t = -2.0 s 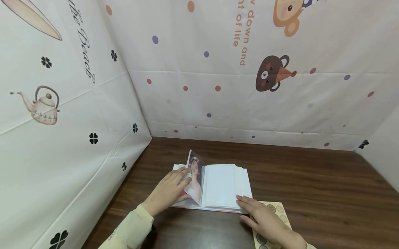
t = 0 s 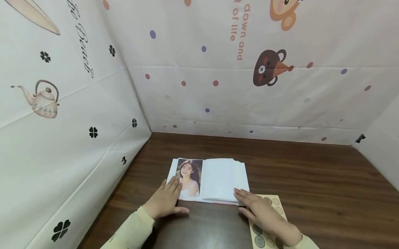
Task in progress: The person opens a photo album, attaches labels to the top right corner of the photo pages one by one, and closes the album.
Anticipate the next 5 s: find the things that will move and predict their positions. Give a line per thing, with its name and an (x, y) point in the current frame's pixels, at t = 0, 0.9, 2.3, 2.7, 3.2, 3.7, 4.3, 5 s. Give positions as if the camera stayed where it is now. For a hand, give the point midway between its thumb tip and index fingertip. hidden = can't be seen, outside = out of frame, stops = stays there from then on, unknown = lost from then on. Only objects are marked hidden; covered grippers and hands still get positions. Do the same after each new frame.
left hand: (187, 198) (238, 205) (235, 207) (239, 206) (253, 203) stops
right hand: (238, 204) (239, 200) (255, 215) (257, 215) (258, 212) (261, 209) (258, 208) (257, 209)

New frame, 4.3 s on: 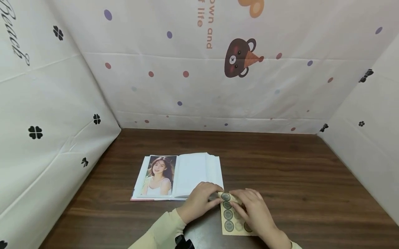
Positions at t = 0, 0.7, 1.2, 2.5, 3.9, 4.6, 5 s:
sheet of round stickers: (240, 214) (238, 217) (239, 217) (240, 220) (246, 216) (248, 216) (248, 208)
round brown sticker label: (226, 197) (226, 197) (226, 198) (224, 201) (223, 200) (216, 193) (207, 187)
left hand: (225, 199) (226, 200) (226, 200) (227, 203) (225, 201) (218, 194) (209, 187)
right hand: (232, 202) (231, 203) (231, 204) (230, 205) (237, 208) (239, 200) (222, 196)

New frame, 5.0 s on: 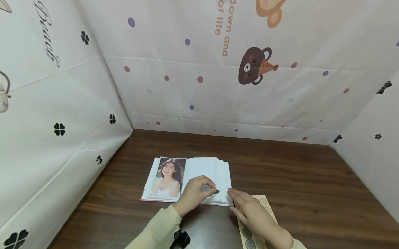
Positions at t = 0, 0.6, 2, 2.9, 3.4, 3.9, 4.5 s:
round brown sticker label: (216, 192) (205, 186) (184, 162) (183, 162) stops
left hand: (218, 192) (206, 188) (185, 162) (185, 163) (185, 166) (189, 168) (211, 194)
right hand: (231, 202) (219, 206) (218, 208) (216, 210) stops

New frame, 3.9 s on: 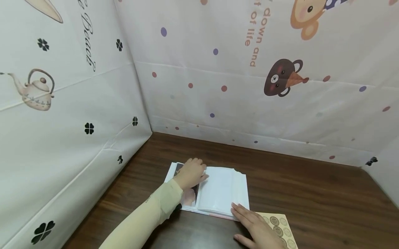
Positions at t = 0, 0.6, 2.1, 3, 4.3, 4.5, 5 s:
left hand: (207, 175) (229, 205) (232, 214) (230, 208) (232, 207) (231, 206) (229, 201)

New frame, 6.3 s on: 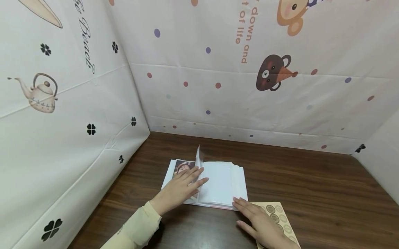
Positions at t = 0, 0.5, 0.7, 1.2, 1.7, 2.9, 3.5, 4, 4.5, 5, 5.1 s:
left hand: (204, 187) (193, 190) (190, 190) (182, 191) (178, 195) (187, 201) (226, 208) (232, 215) stops
right hand: (236, 215) (236, 215) (236, 215) (236, 215) (236, 215) (238, 217) (238, 217) (242, 211) (263, 211) (264, 219) (265, 218)

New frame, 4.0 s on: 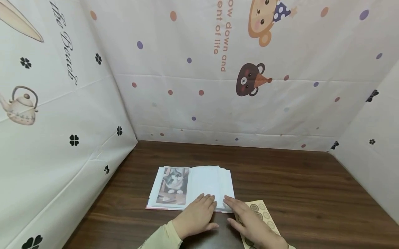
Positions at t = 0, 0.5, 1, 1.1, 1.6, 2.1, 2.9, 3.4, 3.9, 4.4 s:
sheet of round stickers: (258, 225) (256, 225) (255, 224) (255, 224) (255, 225) (252, 221) (247, 224) (247, 226) stops
left hand: (219, 216) (219, 218) (219, 218) (219, 218) (218, 216) (238, 202) (240, 206) (241, 207) stops
right hand: (228, 211) (248, 209) (249, 217) (249, 217) (251, 216) (248, 207) (247, 206) (246, 210) stops

